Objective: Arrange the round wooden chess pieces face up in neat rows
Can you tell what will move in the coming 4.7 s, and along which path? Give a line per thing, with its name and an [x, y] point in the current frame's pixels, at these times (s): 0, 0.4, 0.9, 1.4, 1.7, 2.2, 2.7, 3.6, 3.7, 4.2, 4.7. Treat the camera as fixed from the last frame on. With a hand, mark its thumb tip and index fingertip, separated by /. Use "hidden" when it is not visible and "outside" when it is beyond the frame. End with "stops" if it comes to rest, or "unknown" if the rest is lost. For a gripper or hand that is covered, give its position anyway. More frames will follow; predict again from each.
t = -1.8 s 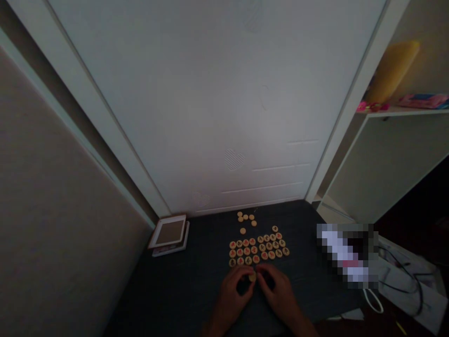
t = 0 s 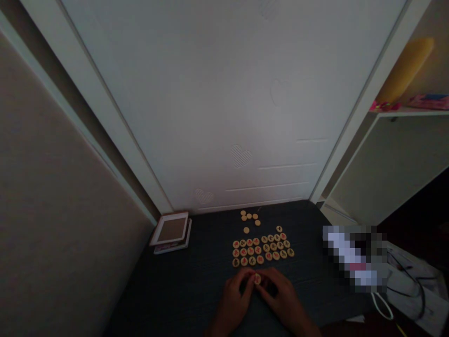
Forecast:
left hand: [256, 277]/[259, 278] [258, 283]/[256, 284] [256, 278]/[258, 277] [258, 281]/[257, 277] [258, 281]/[260, 284] [256, 278]/[262, 276] [258, 280]/[260, 271] [259, 292]/[262, 280] [260, 292]/[263, 282] [261, 288]/[263, 281] [259, 292]/[262, 281]

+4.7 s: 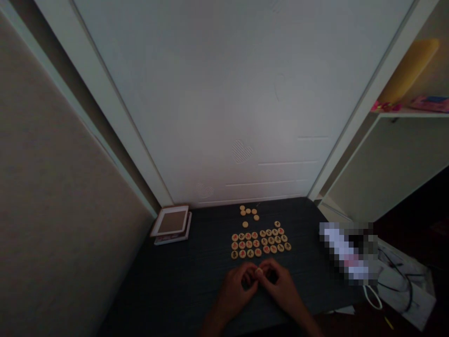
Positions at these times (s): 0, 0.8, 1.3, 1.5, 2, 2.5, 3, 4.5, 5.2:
round wooden chess piece with red character: [259, 272] [275, 221] [268, 219] [268, 222] [271, 224] stops
round wooden chess piece with red character: [245, 224] [245, 224] [245, 224] [245, 224] [245, 224] [245, 224] [245, 224] [246, 224] [253, 252]
left hand: [257, 281]/[260, 272] [255, 276]/[257, 270] [255, 276]/[258, 277] [255, 277]/[258, 277] [255, 276]/[258, 278] [255, 276]/[258, 278] [255, 276]/[259, 279] [248, 225]/[250, 223] [254, 255]/[256, 250]
right hand: [258, 272]/[258, 270] [276, 222]/[274, 219] [268, 217]/[268, 217] [268, 220]/[268, 221] [272, 222]/[270, 223] [272, 221]/[272, 223] [273, 223]/[272, 225] [272, 262]/[266, 261] [272, 264]/[265, 261]

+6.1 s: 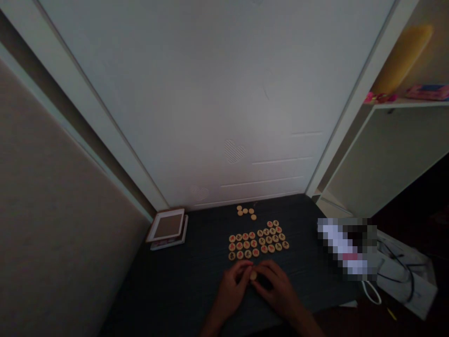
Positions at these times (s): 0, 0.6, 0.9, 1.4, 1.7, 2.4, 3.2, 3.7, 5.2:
round wooden chess piece with red character: [253, 275] [254, 271] [254, 268] [252, 272] [254, 275] [254, 273] [253, 270] [255, 267] [261, 223]
left hand: [253, 268]/[255, 266] [256, 271]/[258, 270] [255, 269]/[258, 275] [257, 273]/[256, 278] [254, 269]/[258, 286] [256, 271]/[257, 271] [254, 269]/[254, 268] [255, 271]/[256, 265] [253, 273]/[256, 274]
right hand: [256, 281]/[252, 272] [259, 278]/[252, 270] [260, 276]/[254, 268] [257, 283]/[250, 267] [256, 283]/[251, 271] [257, 282]/[250, 264] [257, 279]/[251, 265] [259, 275]/[252, 266] [263, 221]/[261, 221]

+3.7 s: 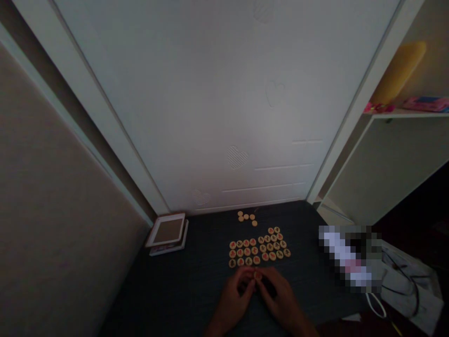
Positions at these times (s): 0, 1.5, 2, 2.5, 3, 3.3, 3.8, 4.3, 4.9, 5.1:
round wooden chess piece with red character: [257, 275] [263, 229] stops
round wooden chess piece with dark character: [254, 223] [254, 223] [254, 223] [254, 223] [254, 223] [251, 227] [259, 268] [251, 280] [254, 275] [253, 276]
left hand: [257, 280]/[258, 274] [255, 282]/[258, 283] [256, 283]/[258, 283] [256, 282]/[259, 284] [256, 283]/[258, 283] [255, 282]/[257, 283] [252, 276]/[253, 273] [255, 280]/[255, 275] stops
right hand: [260, 285]/[254, 275] [264, 227]/[262, 228] [265, 230]/[263, 231] [264, 225]/[262, 225] [253, 225]/[254, 224] [253, 229]/[250, 227] [262, 272]/[257, 263] [256, 289]/[248, 278] [258, 279]/[252, 273] [258, 282]/[251, 276]

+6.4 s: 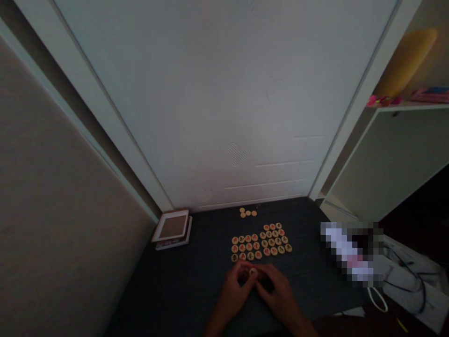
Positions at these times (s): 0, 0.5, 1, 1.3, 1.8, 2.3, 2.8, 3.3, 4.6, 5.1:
left hand: [257, 272]/[256, 270] [254, 269]/[257, 269] [254, 270]/[256, 270] [255, 270]/[258, 268] [256, 279]/[259, 267] [261, 280]/[260, 273] [258, 276]/[257, 268] [254, 269]/[257, 270] [257, 273]/[258, 266] [259, 275]/[260, 270]
right hand: [257, 282]/[252, 270] [256, 280]/[255, 266] [256, 279]/[256, 268] [257, 276]/[257, 267] [257, 273]/[257, 270] [260, 271]/[259, 276] [259, 272]/[256, 268] [256, 278]/[254, 269] [258, 274]/[255, 265] [259, 272]/[257, 270]

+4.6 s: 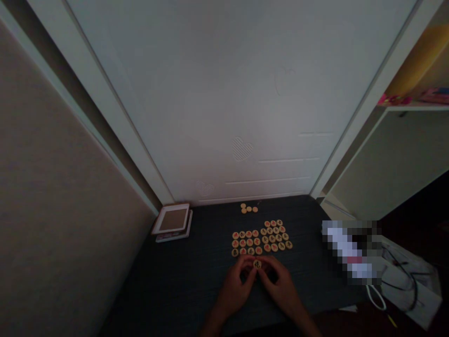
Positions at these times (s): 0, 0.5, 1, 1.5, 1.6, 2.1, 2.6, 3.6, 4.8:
round wooden chess piece with dark character: [257, 265] [258, 266] [258, 265] [258, 264] [257, 265] [259, 267] [272, 227] [259, 220] [261, 226]
left hand: [258, 269]/[258, 262] [260, 270]/[261, 266] [258, 269]/[260, 262] [257, 267]/[259, 262] [257, 268]/[258, 263] [258, 266]/[260, 263] [256, 268]/[258, 265] [256, 270]/[259, 271] [255, 270]/[258, 271]
right hand: [259, 270]/[255, 260] [260, 267]/[258, 265] [261, 267]/[257, 263] [259, 272]/[255, 261] [258, 273]/[254, 262] [258, 273]/[255, 263] [272, 229]/[271, 226] [259, 219]/[259, 219] [260, 222]/[260, 222]

